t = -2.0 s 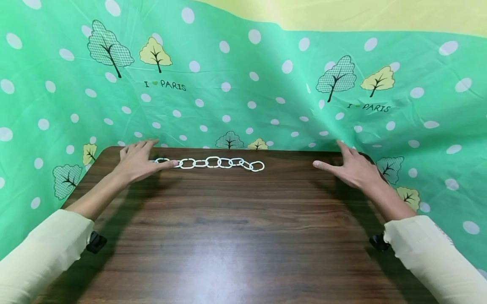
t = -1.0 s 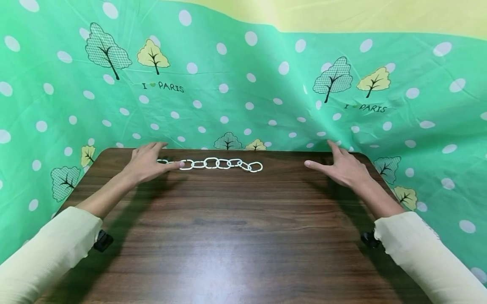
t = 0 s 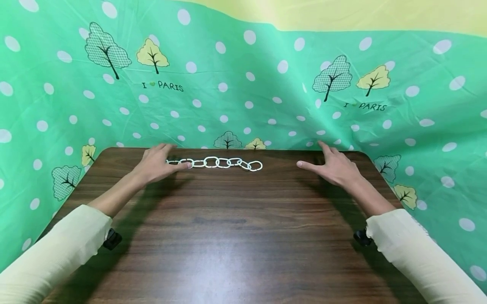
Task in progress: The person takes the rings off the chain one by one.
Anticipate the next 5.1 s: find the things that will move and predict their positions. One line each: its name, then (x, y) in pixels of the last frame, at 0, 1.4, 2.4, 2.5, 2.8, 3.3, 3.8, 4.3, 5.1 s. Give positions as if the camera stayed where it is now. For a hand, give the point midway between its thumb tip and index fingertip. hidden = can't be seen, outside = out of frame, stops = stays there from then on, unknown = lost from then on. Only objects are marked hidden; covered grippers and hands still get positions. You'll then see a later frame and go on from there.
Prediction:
left hand: (189, 155) (203, 158) (213, 159) (213, 159) (216, 160) (223, 163) (228, 163) (231, 165) (234, 166)
right hand: (319, 150) (308, 153) (303, 157) (303, 157) (302, 158) (299, 160) (298, 161) (296, 162) (291, 164)

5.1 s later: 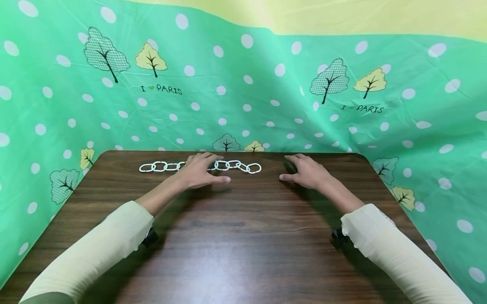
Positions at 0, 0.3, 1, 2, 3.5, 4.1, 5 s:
left hand: (233, 168) (233, 162) (240, 167) (253, 173) (259, 179) (256, 178) (254, 168)
right hand: (289, 166) (289, 166) (282, 167) (273, 168) (266, 177) (269, 174) (261, 162)

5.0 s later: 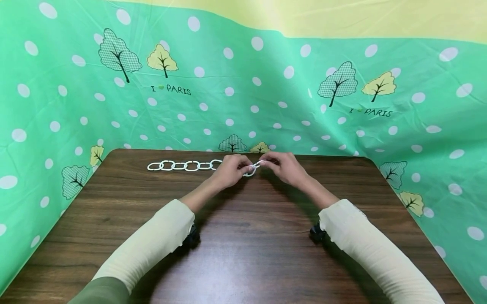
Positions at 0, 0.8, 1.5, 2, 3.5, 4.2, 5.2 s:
white oval plastic ring: (258, 165) (257, 167) (255, 164) (256, 162) (285, 165) (301, 167) (316, 168)
left hand: (261, 169) (261, 166) (258, 162) (259, 160) stops
right hand: (268, 163) (264, 161) (260, 158) (260, 156) (296, 161) (313, 163) (331, 169)

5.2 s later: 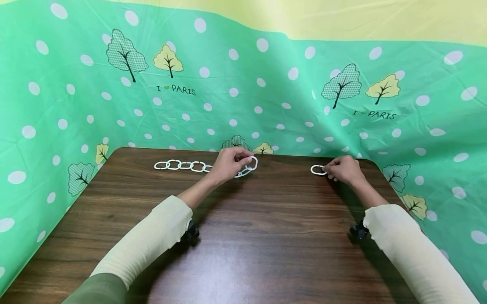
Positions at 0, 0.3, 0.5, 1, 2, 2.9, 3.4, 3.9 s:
white oval plastic ring: (319, 170) (327, 169) (331, 168) (343, 169) stops
right hand: (334, 170) (342, 171) (347, 172) (360, 175) (362, 172) (339, 170) (325, 170) (308, 168)

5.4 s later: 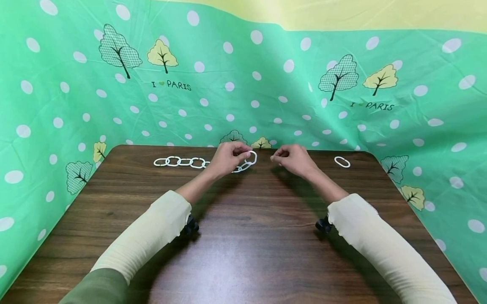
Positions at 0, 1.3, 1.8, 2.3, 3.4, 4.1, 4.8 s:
left hand: (258, 153) (259, 153) (259, 153) (258, 153) (252, 162) (250, 168) (252, 164)
right hand: (280, 159) (266, 157) (262, 156) stops

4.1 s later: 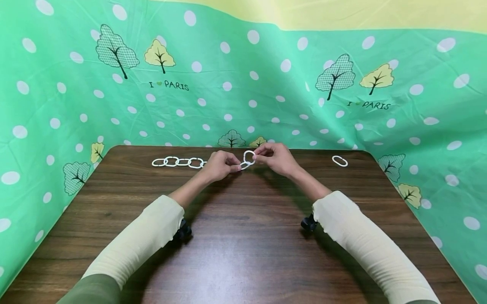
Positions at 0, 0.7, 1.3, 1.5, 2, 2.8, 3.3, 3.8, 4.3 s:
white oval plastic ring: (250, 157) (248, 158) (246, 159) (247, 159) (247, 160) (252, 160) (260, 162) (270, 162) (283, 163)
right hand: (261, 157) (259, 158) (257, 158) (257, 159) (257, 159) (263, 157) (273, 158) (283, 160) (295, 160)

